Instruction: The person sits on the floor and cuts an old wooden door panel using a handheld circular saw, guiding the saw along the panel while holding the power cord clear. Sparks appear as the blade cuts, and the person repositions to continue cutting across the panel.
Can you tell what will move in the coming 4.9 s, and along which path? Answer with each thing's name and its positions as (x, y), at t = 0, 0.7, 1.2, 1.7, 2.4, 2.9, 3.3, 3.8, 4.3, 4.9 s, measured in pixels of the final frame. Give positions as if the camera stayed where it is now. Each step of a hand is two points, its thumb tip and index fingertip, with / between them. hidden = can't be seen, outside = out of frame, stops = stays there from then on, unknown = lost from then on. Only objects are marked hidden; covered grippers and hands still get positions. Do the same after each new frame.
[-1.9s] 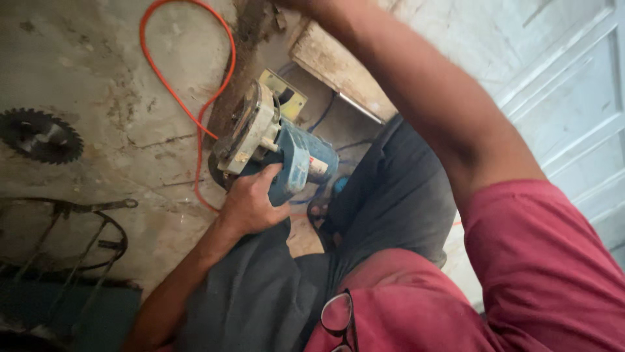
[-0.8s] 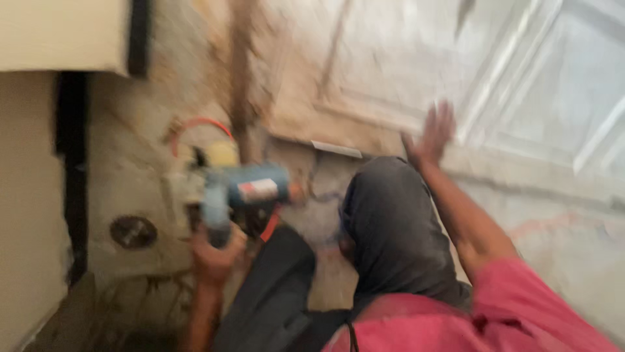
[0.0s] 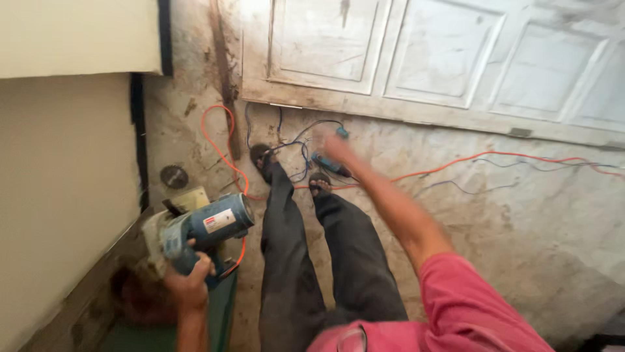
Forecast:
blue circular saw: (195, 231) (157, 274) (168, 165) outside outside outside hidden hidden hidden hidden
orange power cord: (234, 168) (234, 168) (234, 168) (234, 168) (234, 168) (234, 168) (234, 168) (234, 168) (234, 168) outside
left hand: (204, 259)/(190, 243) (165, 275)/(166, 277) (181, 181)/(160, 174) outside outside outside unknown
right hand: (316, 147)/(315, 137) (422, 191)/(431, 173) (471, 134)/(458, 118) outside unknown

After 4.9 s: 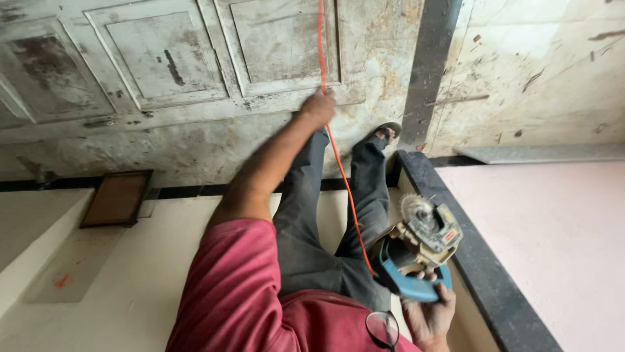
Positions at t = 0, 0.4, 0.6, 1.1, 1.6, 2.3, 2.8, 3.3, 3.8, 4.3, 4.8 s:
blue circular saw: (418, 246) (429, 199) (431, 203) (437, 196) (423, 147) (409, 100) (412, 108) (415, 107) (421, 120) (414, 135) (401, 117)
orange power cord: (329, 132) (283, 170) (274, 116) (308, 58) (265, 120) (308, 98) (308, 98) (308, 98) (308, 98) (308, 98) (323, 107)
white wooden panel door: (161, 54) (161, 54) (161, 54) (161, 54) (161, 54) (161, 54) (161, 54) (161, 54) (243, 17) (252, 30) (285, 109)
left hand: (328, 108)/(328, 104) (270, 164)/(270, 161) (262, 108)/(261, 101) (266, 7)/(270, 3) (242, 118)/(240, 119) (325, 80)/(324, 42) (327, 118)/(332, 97) (357, 106)/(368, 99) (356, 107)/(360, 101) (360, 98)/(363, 92) (334, 123)/(340, 121)
right hand: (441, 284)/(434, 271) (445, 237)/(439, 223) (448, 236)/(441, 220) (454, 228)/(449, 212) (427, 170)/(432, 158) (421, 111)/(421, 103) (422, 119)/(418, 117) (426, 114)/(427, 105) (430, 130)/(434, 123) (425, 145)/(428, 137) (399, 135)/(402, 126)

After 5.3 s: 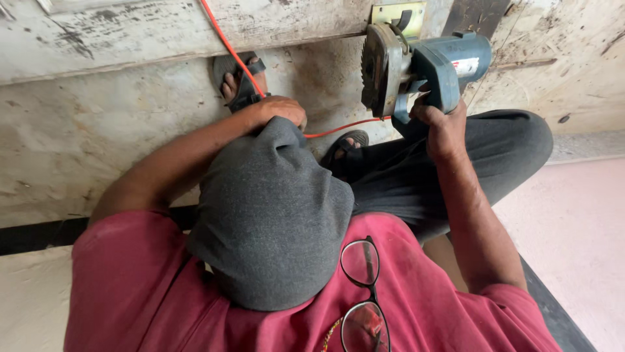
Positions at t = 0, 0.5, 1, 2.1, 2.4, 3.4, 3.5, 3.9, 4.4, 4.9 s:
blue circular saw: (422, 70) (414, 72) (415, 64) (413, 62) (413, 69) (410, 68) (410, 66) (409, 64) (409, 62) (409, 59)
orange power cord: (252, 80) (246, 96) (239, 97) (234, 92) (238, 91) (242, 85) stops
left hand: (295, 124)/(293, 124) (314, 131)/(315, 131) (314, 131)/(317, 129) (303, 137)/(309, 132) (292, 148)/(301, 144) (291, 151)/(296, 145) stops
right hand: (422, 109)/(423, 89) (424, 110)/(428, 88) (422, 101)/(426, 91) (418, 100)/(417, 100) (412, 101)/(410, 103) (404, 97)/(410, 95) (404, 97)/(409, 95) (403, 95)/(410, 92) (402, 91)/(409, 88) (401, 88)/(409, 85)

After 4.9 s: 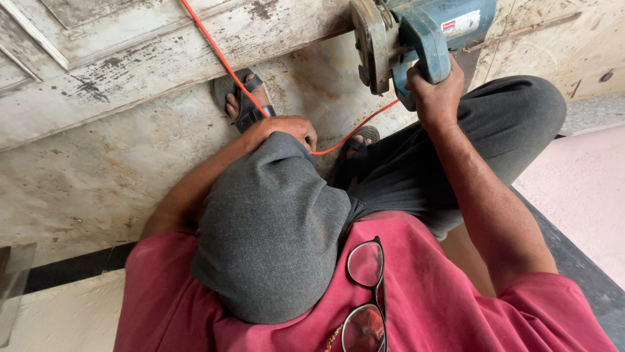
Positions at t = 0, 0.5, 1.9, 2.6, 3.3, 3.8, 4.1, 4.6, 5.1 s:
blue circular saw: (415, 37) (417, 34) (420, 24) (423, 20) (424, 12) (425, 10) (430, 4) outside outside
orange power cord: (248, 94) (246, 94) (245, 92) (246, 92) (245, 90) (248, 93) (261, 97) stops
left hand: (308, 156)/(310, 151) (307, 156)/(310, 150) (308, 153)/(311, 149) (309, 154)/(313, 149) (309, 154)/(312, 148) (313, 152)/(317, 145) (318, 151)/(324, 145) stops
right hand: (411, 70)/(420, 65) (411, 65)/(420, 62) (413, 55)/(422, 50) (415, 49)/(424, 43) (415, 41)/(424, 35) (420, 36)/(431, 27) (426, 29)/(431, 25) (427, 19)/(433, 16) (425, 16)/(430, 12)

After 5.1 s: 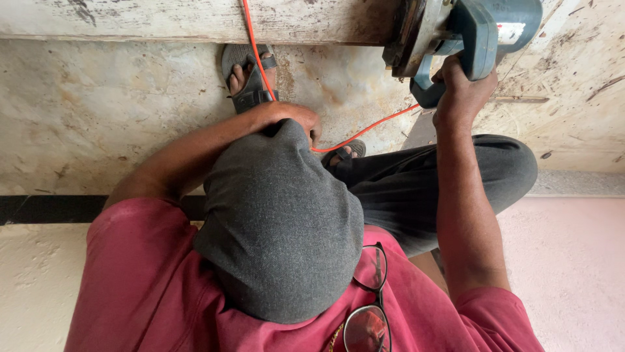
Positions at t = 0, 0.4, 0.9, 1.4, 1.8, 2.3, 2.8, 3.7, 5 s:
blue circular saw: (461, 34) (463, 30) (467, 22) (472, 15) (474, 14) (482, 8) (479, 22) (484, 10) (488, 8)
left hand: (306, 152)/(313, 145) (307, 151)/(315, 144) (308, 151)/(315, 145) (309, 148)/(314, 144) (309, 149)/(315, 144) (311, 148)/(317, 144) (311, 147)/(319, 143) (313, 145)/(321, 141) (312, 132)/(318, 126)
right hand: (451, 59)/(455, 57) (455, 53)/(458, 52) (458, 47)/(462, 46) (462, 42)/(466, 40) (463, 38)/(468, 35) (470, 29)/(475, 29) (474, 27)/(480, 28) (476, 21)/(482, 21) (478, 23)/(484, 23)

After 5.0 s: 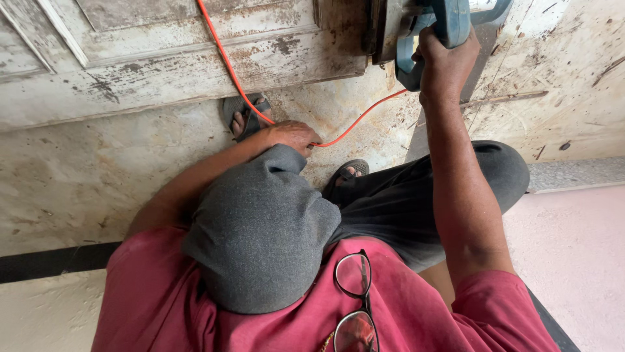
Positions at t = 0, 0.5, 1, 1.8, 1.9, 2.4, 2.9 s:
blue circular saw: (432, 20) (433, 17) (435, 16) (438, 5) (437, 7) (437, 7) outside
right hand: (426, 33)/(433, 32) (426, 31)/(433, 29) (425, 32)/(434, 28) (428, 23)/(436, 19) (428, 23)/(437, 16) (427, 22)/(436, 17) (432, 14)/(440, 7)

